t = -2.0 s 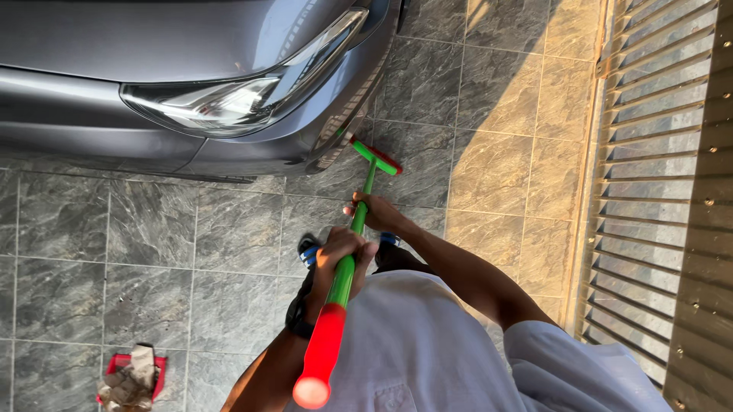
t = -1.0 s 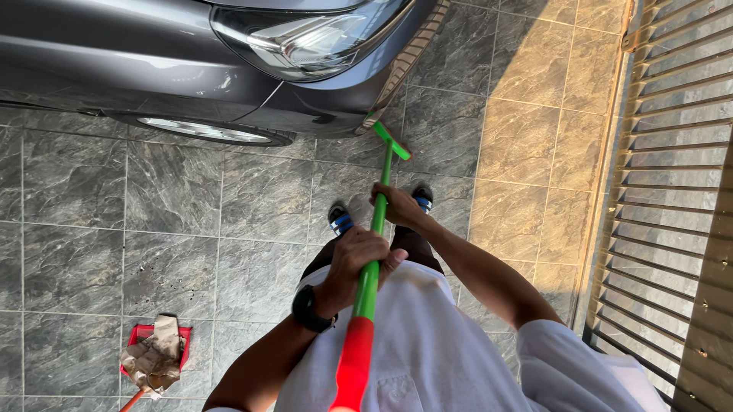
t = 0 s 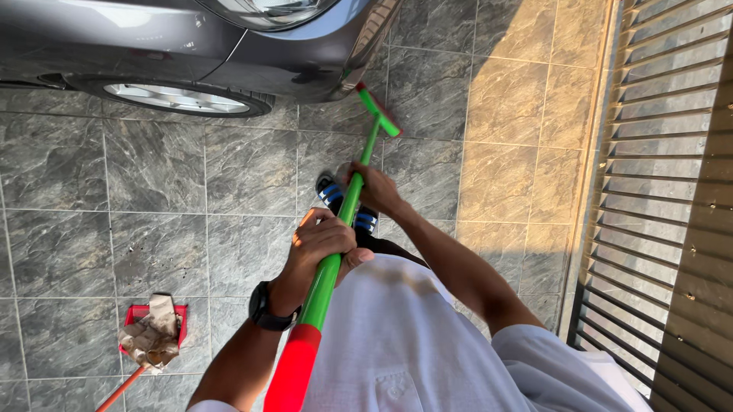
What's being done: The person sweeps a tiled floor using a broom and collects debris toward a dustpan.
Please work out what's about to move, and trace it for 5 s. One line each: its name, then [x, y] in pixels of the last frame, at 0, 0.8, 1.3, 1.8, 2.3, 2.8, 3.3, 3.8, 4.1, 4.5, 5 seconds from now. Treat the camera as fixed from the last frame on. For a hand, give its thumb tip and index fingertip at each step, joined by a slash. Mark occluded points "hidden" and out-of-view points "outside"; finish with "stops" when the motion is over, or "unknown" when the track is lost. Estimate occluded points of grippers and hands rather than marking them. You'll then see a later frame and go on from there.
green and red broom: [352, 198] [316, 229] [256, 240] [245, 264] [246, 270] [227, 261] [225, 282] [239, 273] [243, 256] [184, 280] [211, 266]
left hand: [371, 253]/[346, 257] [315, 289]/[300, 292] [237, 295]/[222, 298] [232, 328]/[226, 336] [237, 338]/[234, 343] [203, 319]/[205, 323] [185, 365]/[184, 374] [203, 358]/[196, 362] [205, 312]/[204, 314] [130, 363]/[117, 367] [157, 319]/[142, 327]
right hand: [347, 183]/[349, 178] [318, 202]/[325, 201] [268, 216]/[277, 214] [252, 243]/[262, 239] [250, 245]/[258, 241] [241, 230]/[246, 226] [240, 259]/[247, 253] [258, 249]/[267, 244] [263, 233]/[271, 227] [211, 257]/[223, 249] [240, 243]/[254, 237]

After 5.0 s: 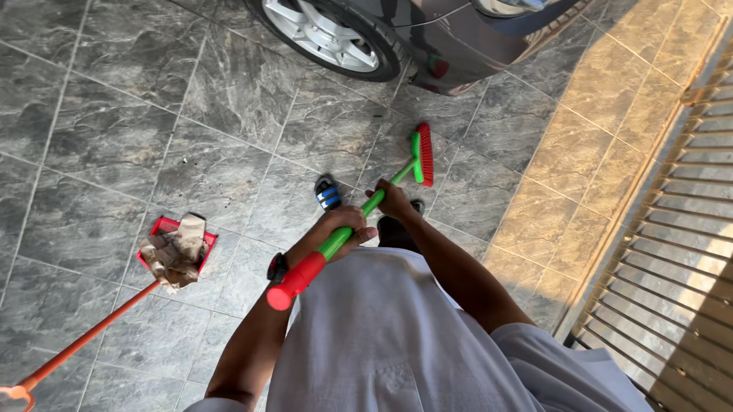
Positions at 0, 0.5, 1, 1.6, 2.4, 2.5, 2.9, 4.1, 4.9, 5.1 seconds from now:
green and red broom: [370, 206] [348, 230] [381, 238] [389, 231] [325, 257] [335, 258] [306, 262] [305, 269] [257, 284] [286, 261]
left hand: [374, 235]/[356, 237] [331, 286]/[306, 300] [391, 277]/[376, 284] [392, 281]/[376, 285] [300, 320]/[284, 326] [314, 319]/[298, 324] [293, 330]/[275, 335] [279, 340]/[276, 335] [232, 385]/[223, 369] [259, 334]/[254, 330]
right hand: [366, 195]/[377, 194] [351, 218]/[354, 210] [368, 225]/[383, 221] [381, 215]/[394, 210] [337, 232]/[345, 227] [344, 235]/[353, 230] [307, 240]/[323, 236] [315, 241]/[328, 234] [268, 246]/[281, 243] [298, 229]/[310, 224]

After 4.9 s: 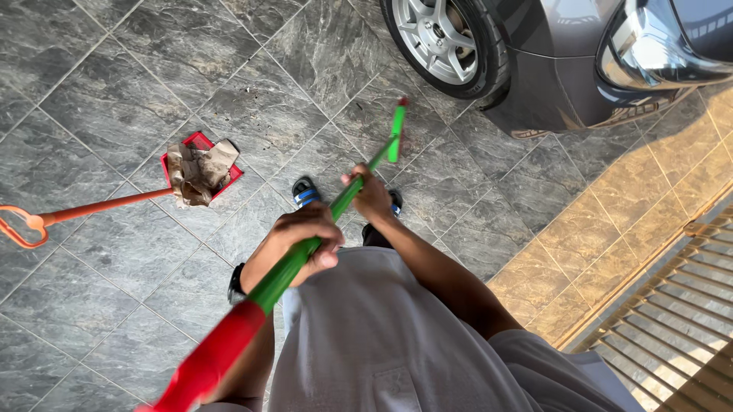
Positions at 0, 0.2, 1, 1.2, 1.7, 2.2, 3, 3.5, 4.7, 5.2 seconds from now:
green and red broom: [347, 197] [364, 194] [326, 182] [343, 198] [334, 185] [407, 205] [445, 176] [353, 112] [335, 127] [319, 132]
left hand: [343, 260]/[335, 244] [356, 234]/[349, 231] [301, 222]/[299, 214] [322, 221]/[327, 217] [314, 227]/[325, 223] [422, 231]/[431, 224] [457, 194]/[466, 181] [355, 128]/[363, 106] [296, 131]/[298, 106] [311, 146]/[327, 124]
right hand: [343, 177]/[353, 180] [365, 177]/[375, 178] [330, 167]/[343, 170] [341, 188]/[355, 191] [329, 174]/[342, 178] [393, 197]/[400, 197] [435, 172]/[444, 173] [349, 116]/[361, 119] [348, 147]/[356, 145] [317, 137]/[331, 140]

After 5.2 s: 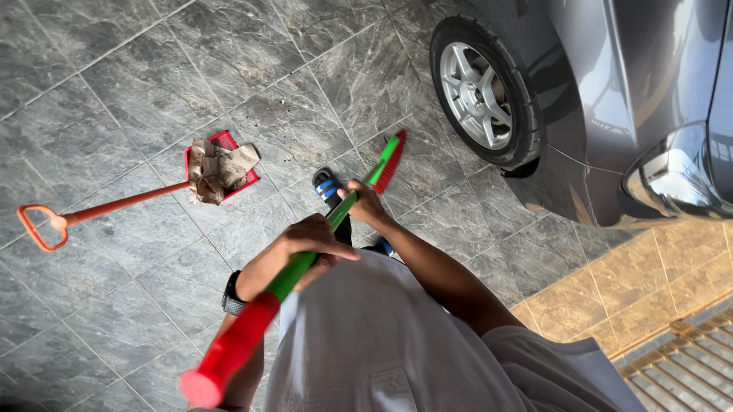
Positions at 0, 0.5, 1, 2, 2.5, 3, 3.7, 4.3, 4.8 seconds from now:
green and red broom: [342, 208] [335, 212] [326, 193] [339, 145] [373, 142] [328, 146] [331, 158] [363, 130] [368, 140]
left hand: [332, 263]/[351, 253] [299, 279]/[307, 279] [303, 231]/[316, 227] [325, 179]/[337, 170] [346, 166]/[353, 159] [350, 183]/[364, 169] [341, 195]/[349, 184] [337, 144]/[343, 145] [396, 185]/[397, 181]
right hand: [338, 191]/[351, 195] [340, 199]/[355, 203] [328, 187]/[343, 192] [339, 133]/[349, 134] [373, 148]/[379, 142] [312, 148]/[328, 146] [321, 156]/[337, 154] [360, 128]/[371, 121] [352, 144]/[368, 139]

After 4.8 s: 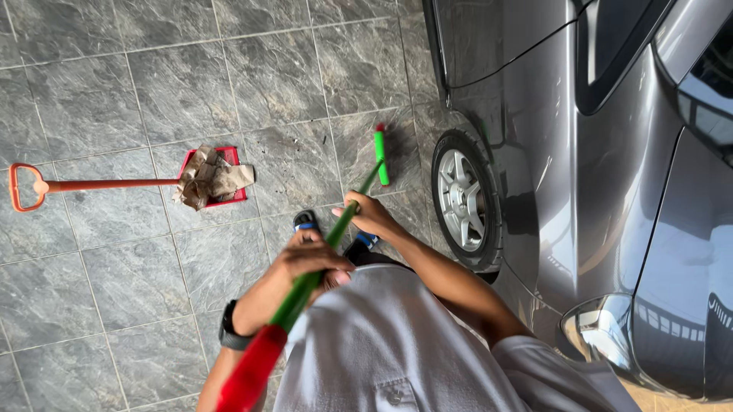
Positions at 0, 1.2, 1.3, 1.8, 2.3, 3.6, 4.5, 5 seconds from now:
green and red broom: [344, 220] [356, 168] [344, 163] [337, 140] [307, 145] [301, 80] [336, 34] [333, 35]
left hand: [344, 276]/[346, 273] [348, 192]/[347, 190] [337, 179]/[337, 180] [318, 156]/[323, 145] [292, 162]/[305, 154] [283, 81]/[288, 61] [324, 12]/outside [340, 4]/outside
right hand: [334, 212]/[349, 212] [360, 167]/[367, 161] [341, 165]/[354, 164] [338, 153]/[347, 152] [302, 156]/[315, 157] [314, 95]/[319, 99] [340, 65]/[347, 70] [326, 65]/[339, 70]

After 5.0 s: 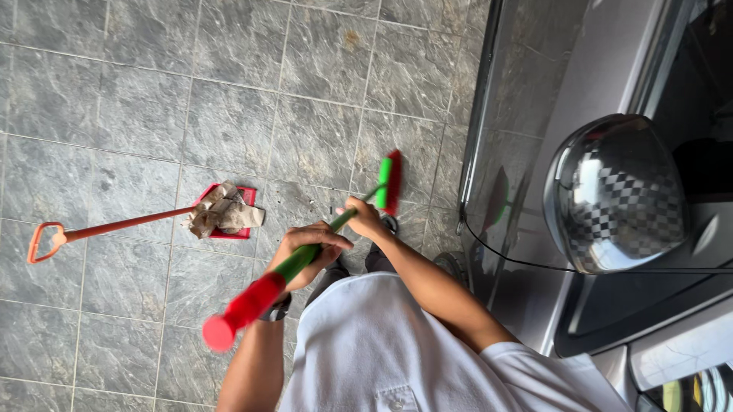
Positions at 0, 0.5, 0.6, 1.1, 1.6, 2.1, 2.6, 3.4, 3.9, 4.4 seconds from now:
green and red broom: [342, 220] [390, 208] [384, 199] [371, 133] [356, 107] [360, 63] [361, 49] [387, 28] outside outside
left hand: [338, 252]/[348, 244] [384, 219]/[386, 225] [379, 211]/[381, 214] [370, 125]/[374, 119] [348, 79]/[352, 78] [334, 20]/[342, 17] [365, 13]/[373, 9] outside outside outside
right hand: [338, 210]/[350, 216] [386, 200]/[398, 205] [383, 194]/[394, 200] [364, 140]/[375, 148] [355, 116]/[365, 127] [359, 90]/[370, 97] [351, 71]/[364, 78] [375, 60]/[393, 67] [397, 38]/[407, 45] outside/[380, 5]

